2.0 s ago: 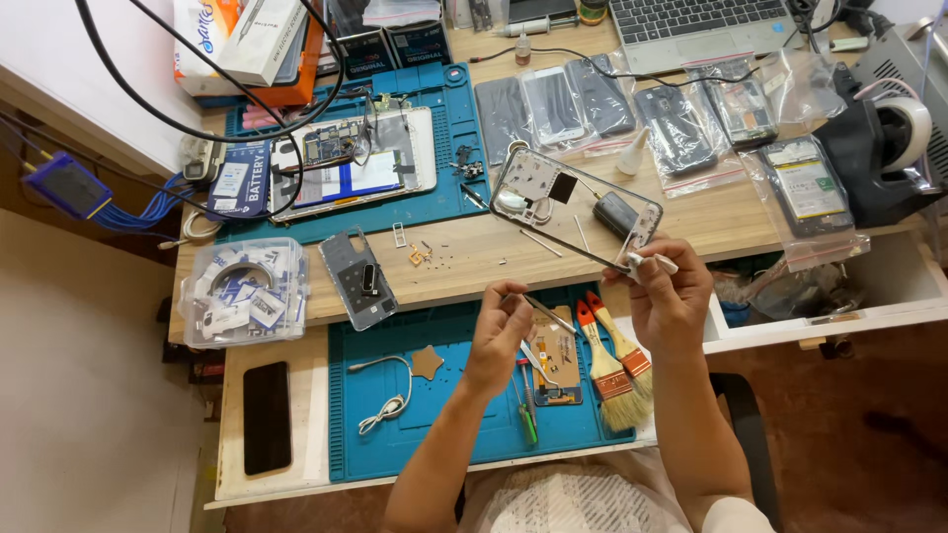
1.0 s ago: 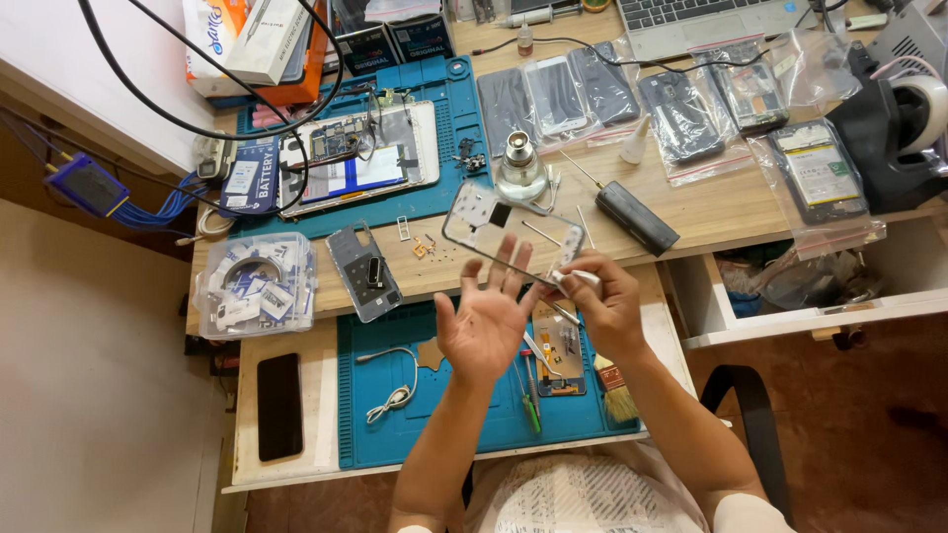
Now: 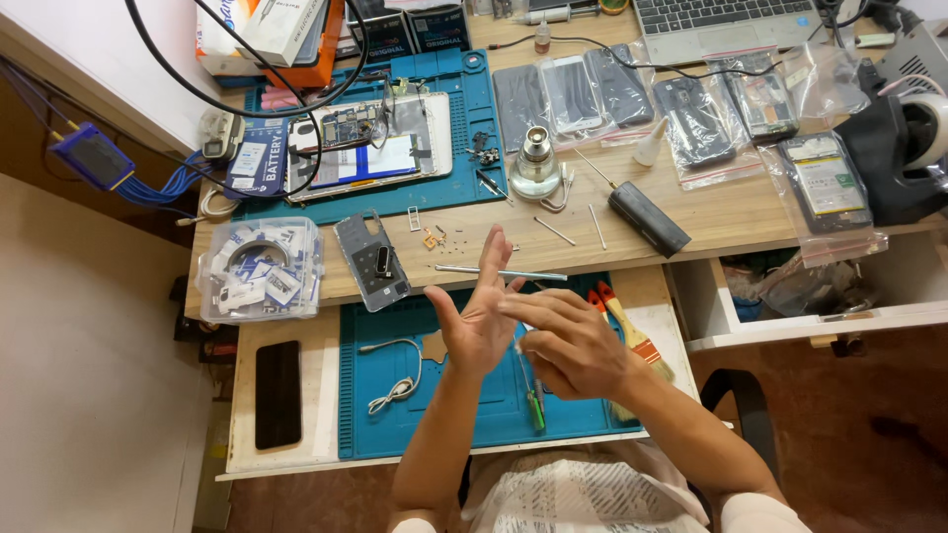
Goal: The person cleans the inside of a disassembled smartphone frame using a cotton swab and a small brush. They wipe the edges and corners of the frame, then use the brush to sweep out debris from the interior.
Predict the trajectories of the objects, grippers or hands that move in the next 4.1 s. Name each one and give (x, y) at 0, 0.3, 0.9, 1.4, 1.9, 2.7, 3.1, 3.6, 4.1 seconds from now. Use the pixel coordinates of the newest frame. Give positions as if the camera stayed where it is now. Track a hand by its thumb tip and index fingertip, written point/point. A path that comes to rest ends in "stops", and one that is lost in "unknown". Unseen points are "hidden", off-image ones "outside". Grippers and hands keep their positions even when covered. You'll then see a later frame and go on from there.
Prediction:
silver smartphone frame: (499, 272) (494, 269) (489, 269) (494, 274) (494, 273) (498, 274) (499, 275) (498, 273) (480, 267)
small white cleaning wad: (529, 331) (518, 353) (535, 344) (552, 291) (550, 292) (548, 298) (549, 301) (548, 304) (584, 303)
left hand: (421, 298)/(498, 229) (419, 291)/(488, 224) (401, 292)/(479, 226) (387, 285)/(498, 231) (389, 282)/(496, 230) (390, 282)/(500, 231) (395, 282)/(505, 233) (397, 289)/(508, 235) (544, 294)/(530, 269)
right hand: (527, 349)/(522, 349) (527, 361)/(523, 358) (546, 351)/(542, 351) (557, 286)/(556, 288) (556, 285)/(555, 288) (552, 294)/(547, 298) (551, 297)/(548, 302) (557, 305)/(551, 310) (580, 300)/(564, 303)

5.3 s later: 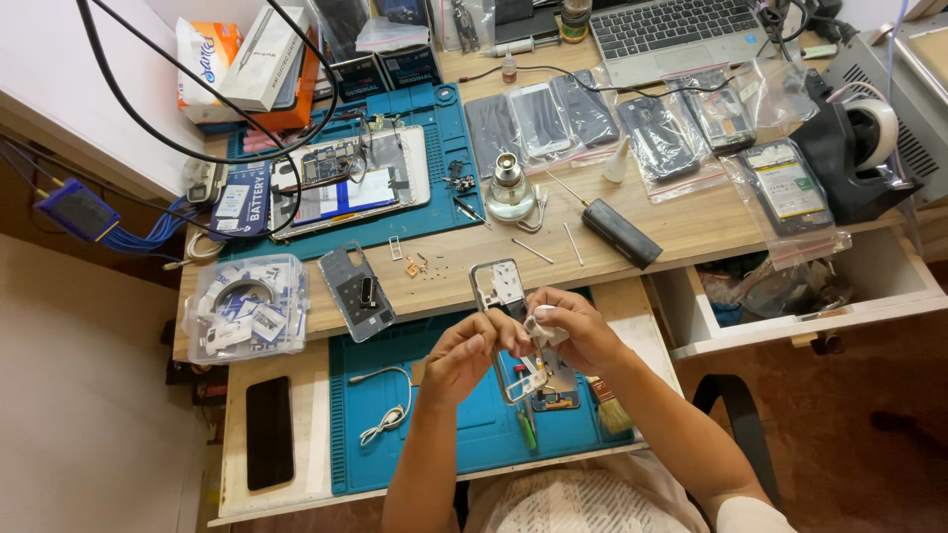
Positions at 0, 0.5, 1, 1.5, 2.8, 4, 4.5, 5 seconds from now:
silver smartphone frame: (508, 330) (551, 288) (534, 323) (529, 379) (447, 286) (481, 342) stops
small white cleaning wad: (542, 324) (583, 286) (569, 314) hidden (504, 173) (515, 277) (516, 277) (516, 269)
left hand: (479, 340)/(483, 358) (494, 376)/(474, 399) (484, 369)/(463, 377) (518, 385)/(568, 343) (408, 280)/(455, 249) (458, 317)/(489, 263) (457, 316)/(489, 265) (454, 310)/(481, 265)
right hand: (536, 313)/(532, 318) (575, 283)/(576, 289) (560, 326)/(561, 334) (529, 344)/(519, 348) (511, 162)/(511, 168) (525, 275)/(514, 275) (526, 277)/(517, 284) (524, 269)/(517, 269)

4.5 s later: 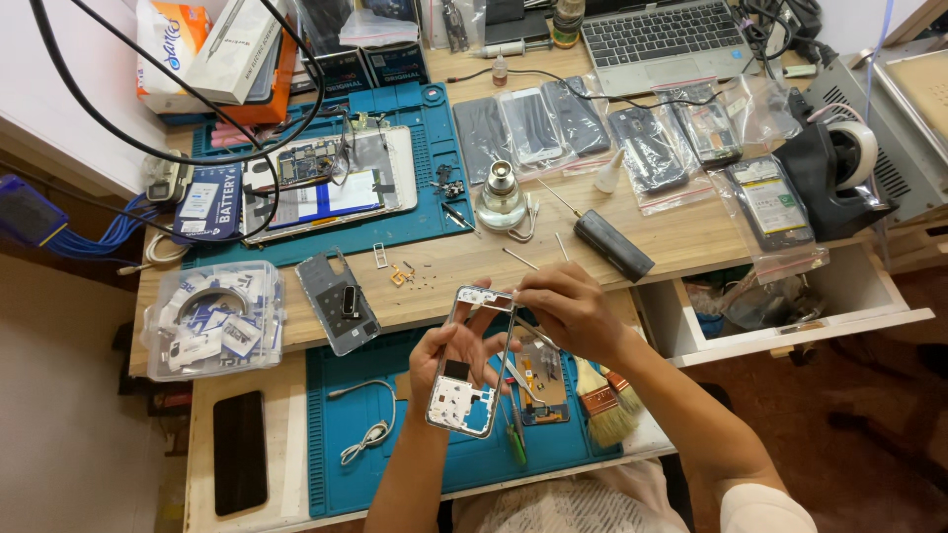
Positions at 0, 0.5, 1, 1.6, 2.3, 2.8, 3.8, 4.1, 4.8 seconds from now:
silver smartphone frame: (472, 363) (467, 356) (468, 357) (463, 353) (464, 353) (465, 355) (459, 343) stops
small white cleaning wad: (514, 295) (514, 286) (506, 297) (496, 314) (503, 291) (506, 283) (489, 323) (489, 298) (489, 322)
left hand: (450, 332)/(483, 279) (446, 326)/(474, 278) (450, 323)/(476, 277) (442, 319)/(472, 275) (445, 320)/(474, 276) (448, 321)/(476, 277) (438, 314)/(464, 271) stops
right hand: (524, 295)/(515, 301) (522, 286)/(516, 286) (514, 297)/(505, 304) (506, 313)/(492, 322) (511, 299)/(500, 301) (517, 286)/(506, 291) (501, 320)/(481, 325) (502, 308)/(487, 313) (504, 331)/(482, 332)

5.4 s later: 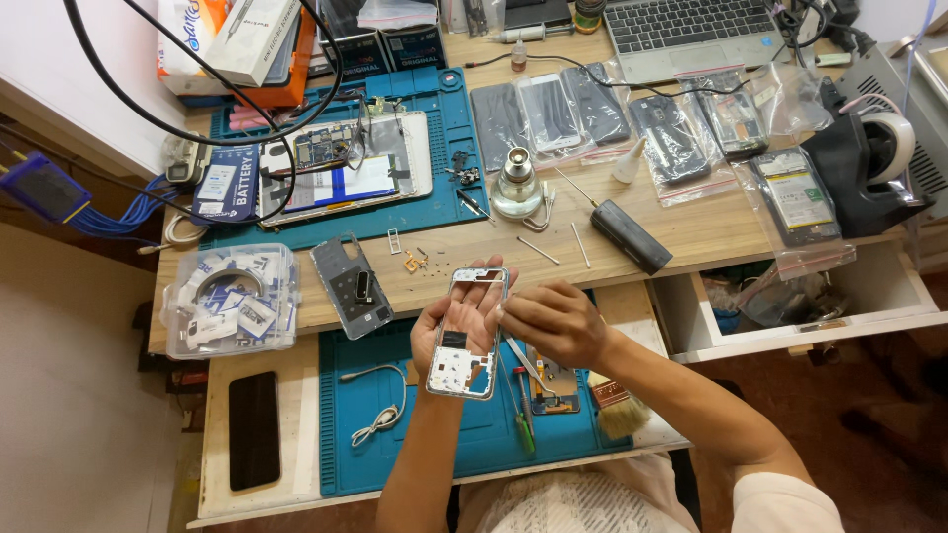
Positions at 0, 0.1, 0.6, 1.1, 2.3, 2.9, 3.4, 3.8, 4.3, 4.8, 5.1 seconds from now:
silver smartphone frame: (467, 333) (469, 334) (466, 334) (472, 342) (474, 330) (474, 330) (470, 328) (506, 311) (516, 286) (506, 286) (504, 286)
small white cleaning wad: (499, 314) (505, 288) (498, 318) (513, 281) (505, 311) (507, 308) (527, 321) (539, 298) (547, 286) (531, 297) (529, 286)
left hand: (447, 302)/(477, 258) (449, 304)/(476, 258) (444, 304)/(474, 257) (452, 310)/(485, 262) (453, 303)/(483, 259) (453, 301)/(483, 260) (449, 299)/(473, 255) (424, 293)/(501, 262) (508, 312)/(518, 275) (499, 308)/(510, 274) (498, 306)/(509, 272)
right hand: (512, 320)/(490, 321) (518, 298)/(499, 297) (506, 328)/(488, 327) (524, 290)/(512, 288) (521, 316)/(503, 321) (524, 312)/(504, 318) (534, 321)/(525, 316) (543, 299)/(538, 282) (556, 290)/(547, 286) (538, 298)/(527, 303) (537, 289)/(526, 290)

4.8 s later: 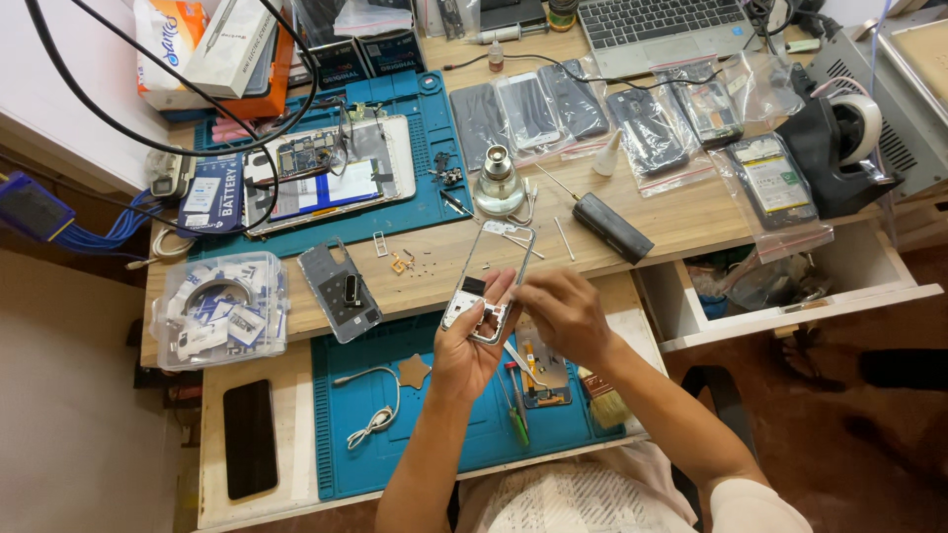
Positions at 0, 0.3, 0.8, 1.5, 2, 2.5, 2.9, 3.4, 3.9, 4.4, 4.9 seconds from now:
silver smartphone frame: (490, 283) (488, 283) (486, 281) (486, 282) (485, 280) (486, 281) (487, 282) (489, 283) (488, 282) (475, 280) (446, 277)
small white cleaning wad: (514, 292) (512, 281) (502, 294) (502, 296) (500, 297) (502, 297) (526, 270) (518, 277) (515, 276) (505, 212) (495, 152)
left hand: (484, 304)/(494, 270) (484, 303)/(493, 269) (478, 301)/(490, 269) (479, 300)/(490, 268) (479, 302)/(491, 268) (479, 302)/(491, 269) (480, 302)/(495, 269) (480, 302)/(495, 270) (483, 305)/(493, 269) (476, 305)/(479, 267) (446, 300)/(410, 262)
right hand: (521, 293)/(511, 298) (520, 283)/(509, 285) (509, 296)/(499, 295) (511, 296)/(500, 295) (510, 299)/(498, 302) (513, 300)/(501, 303) (530, 272)/(522, 269) (522, 291)/(519, 272) (520, 282)/(516, 282) (527, 265)/(518, 262) (497, 147)/(502, 144)

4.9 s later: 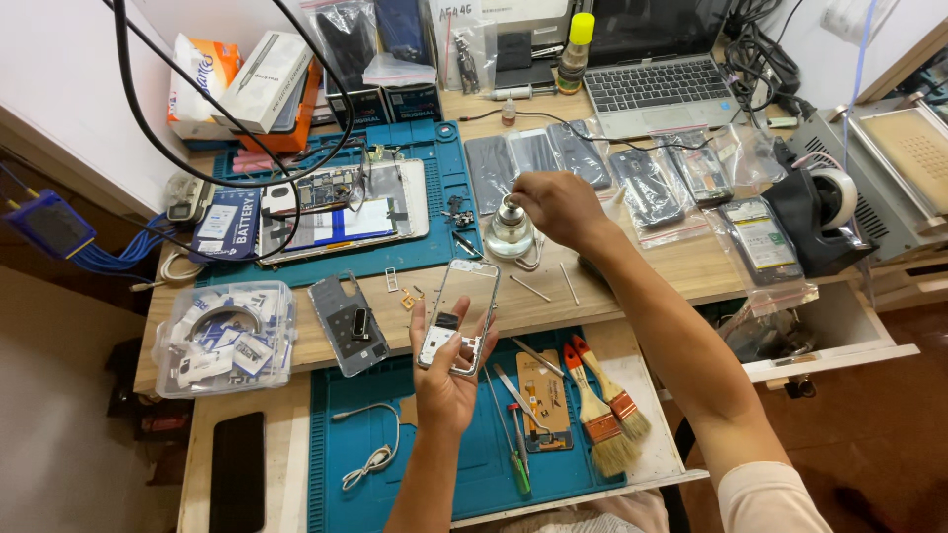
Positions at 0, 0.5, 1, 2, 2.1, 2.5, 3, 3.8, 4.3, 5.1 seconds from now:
silver smartphone frame: (459, 317) (464, 320) (465, 322) (471, 320) (471, 319) (471, 321) (474, 323) stops
small white cleaning wad: (510, 201) (512, 204) (511, 204) (480, 343) (490, 333) (483, 347) (487, 343) (501, 323) stops
left hand: (459, 339)/(424, 300) (459, 340)/(438, 302) (457, 339)/(439, 302) (466, 340)/(442, 305) (468, 339)/(442, 304) (465, 341)/(444, 307) (463, 343)/(447, 312) stops
right hand: (512, 197)/(516, 194) (512, 199)/(516, 197) (510, 201)/(518, 200) (495, 346)/(488, 342) (498, 335)/(493, 333) (491, 348)/(486, 347) (492, 345)/(488, 343) (505, 322)/(501, 321) stops

